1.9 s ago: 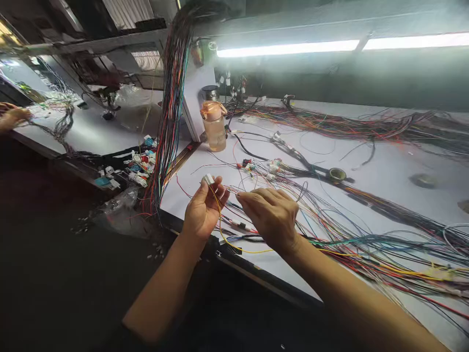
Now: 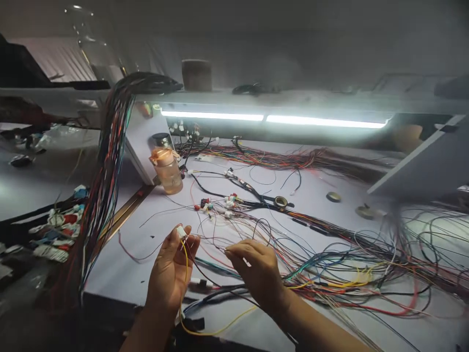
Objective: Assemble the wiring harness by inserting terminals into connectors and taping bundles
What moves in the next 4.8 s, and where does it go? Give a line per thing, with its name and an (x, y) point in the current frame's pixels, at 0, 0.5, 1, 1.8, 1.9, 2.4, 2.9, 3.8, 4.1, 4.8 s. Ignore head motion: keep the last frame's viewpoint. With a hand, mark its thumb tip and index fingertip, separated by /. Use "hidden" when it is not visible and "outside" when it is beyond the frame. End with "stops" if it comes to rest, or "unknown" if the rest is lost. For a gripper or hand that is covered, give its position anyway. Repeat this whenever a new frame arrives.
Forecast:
white connector with wires: (181, 233) (192, 212) (187, 214) (190, 214) (189, 214) (192, 211) (192, 212) (199, 215) (201, 216) (205, 217)
red wire with terminal: hidden hidden hidden (207, 237) (207, 237) (218, 243) (246, 252) (251, 279) (253, 283) (260, 264)
left hand: (178, 236)/(179, 230) (193, 212)/(191, 206) (186, 216)/(185, 209) (188, 216)/(186, 210) (188, 214)/(186, 210) (189, 211)/(187, 207) (191, 212)/(190, 210) (197, 213)/(194, 214) (199, 214)/(195, 216) (200, 213)/(197, 219)
right hand: (230, 254)/(225, 258) (201, 202)/(196, 205) (200, 200)/(194, 196) (199, 172)/(199, 174) (200, 173)/(199, 173) (196, 207)/(190, 203) (212, 221)/(211, 223) (209, 228)/(208, 228) (211, 228)/(212, 232) (213, 228)/(214, 234)

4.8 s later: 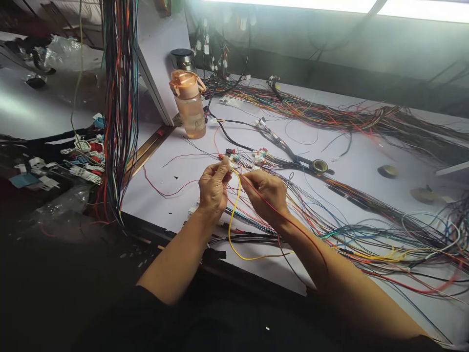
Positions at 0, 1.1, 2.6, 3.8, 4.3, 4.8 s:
white connector with wires: (233, 164) (231, 163) (236, 165) (165, 149) (140, 148) (147, 149)
red wire with terminal: (289, 221) (290, 221) (289, 236) (203, 172) (201, 174) (201, 178)
left hand: (227, 160)/(223, 165) (225, 159)/(223, 163) (232, 163)/(230, 162) (160, 153)/(177, 150) (157, 143)/(160, 147) (159, 146)/(160, 147)
right hand: (242, 177)/(241, 185) (243, 176)/(243, 185) (242, 176)/(242, 183) (212, 182)/(215, 183) (222, 190)/(230, 193) (226, 196)/(232, 200)

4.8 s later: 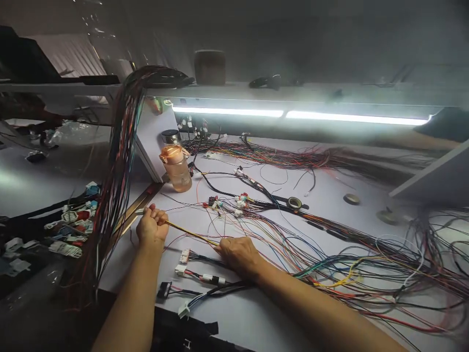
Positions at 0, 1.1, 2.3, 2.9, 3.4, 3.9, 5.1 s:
white connector with wires: (139, 213) (157, 194) (169, 172) (173, 181) (172, 181) (172, 191) (189, 202)
red wire with terminal: (191, 234) (209, 241) (185, 251) (181, 264) (178, 269) (178, 273) (196, 262)
left hand: (151, 207)/(152, 208) (176, 208)/(186, 212) (185, 192)/(196, 194) (179, 200)/(194, 199) (184, 207)/(188, 209) (180, 213)/(183, 227) (193, 213)/(195, 223)
right hand: (216, 249)/(224, 252) (218, 253)/(222, 252) (168, 157)/(166, 168) (174, 171)/(175, 179) (169, 173)/(170, 183) (168, 200)/(166, 202) (184, 199)/(181, 207)

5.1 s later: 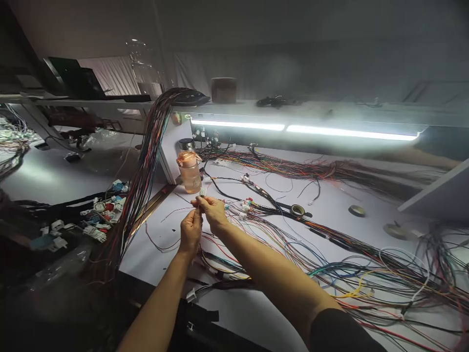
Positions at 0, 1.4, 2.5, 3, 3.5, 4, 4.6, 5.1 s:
white connector with wires: (199, 199) (191, 193) (190, 193) (204, 192) (200, 191) (200, 192) stops
red wire with terminal: (202, 252) (199, 246) hidden (201, 256) (204, 255) (204, 257) (204, 265) (219, 288)
black tape roll: (298, 210) (298, 210) (298, 210) (298, 210) (299, 209) (283, 196) (209, 210) (214, 221)
left hand: (202, 209)/(203, 219) (191, 208)/(197, 212) unknown
right hand: (195, 196)/(191, 203) (218, 188)/(219, 190) (186, 188)/(189, 199) (211, 183)/(207, 194) (294, 205)/(295, 202) (292, 188)/(285, 199) (215, 213)/(214, 219) (216, 232)/(211, 231)

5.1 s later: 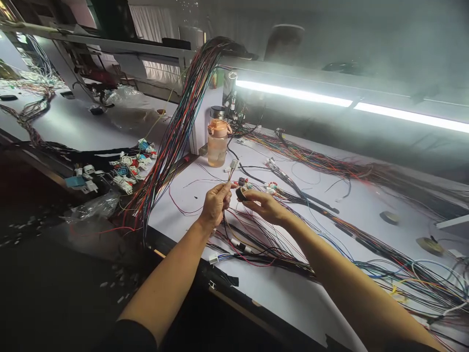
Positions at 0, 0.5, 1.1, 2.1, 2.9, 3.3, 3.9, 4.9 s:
white connector with wires: (234, 164) (241, 168) (245, 173) (244, 171) (250, 177) (243, 171) (250, 174) (249, 171)
black tape roll: (241, 194) (243, 196) (246, 204) (254, 202) (251, 205) (257, 202) (256, 202) (251, 192)
left hand: (231, 183)/(235, 187) (239, 189)/(241, 189) (247, 197)/(243, 200) (245, 194)/(240, 201) (251, 199)/(245, 204) (249, 197)/(243, 199) (251, 202)/(243, 206) (242, 192)/(241, 201)
right hand: (244, 204)/(238, 203) (247, 208)/(243, 210) (250, 217)/(248, 219) (257, 213)/(258, 219) (255, 214)/(256, 219) (261, 209)/(260, 213) (254, 206)/(256, 213) (244, 187)/(248, 198)

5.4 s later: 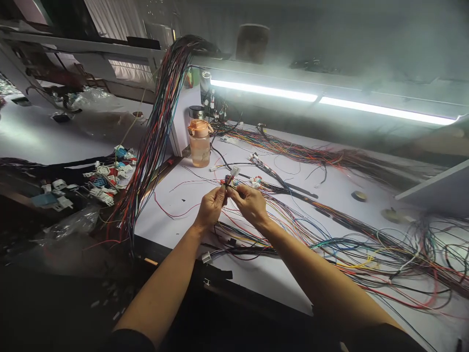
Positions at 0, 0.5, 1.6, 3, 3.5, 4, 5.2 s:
white connector with wires: (234, 171) (234, 171) (251, 185) (223, 172) (231, 168) (225, 164) (208, 180)
red wire with terminal: (234, 256) (235, 257) (241, 264) (253, 277) (260, 282) (259, 285) (242, 281)
black tape roll: (236, 192) (235, 192) (235, 188) (235, 194) (229, 192) (212, 210) (229, 210)
left hand: (225, 187)/(225, 201) (225, 189)/(227, 201) (239, 200)/(240, 210) (233, 187)/(230, 190) (238, 188)/(237, 192) (235, 184)/(230, 188) (219, 198)/(218, 204)
right hand: (228, 187)/(235, 199) (229, 188)/(238, 200) (243, 176)/(233, 191) (236, 203)/(237, 208) (230, 202)/(225, 202) (239, 200)/(234, 203) (237, 203)/(241, 207)

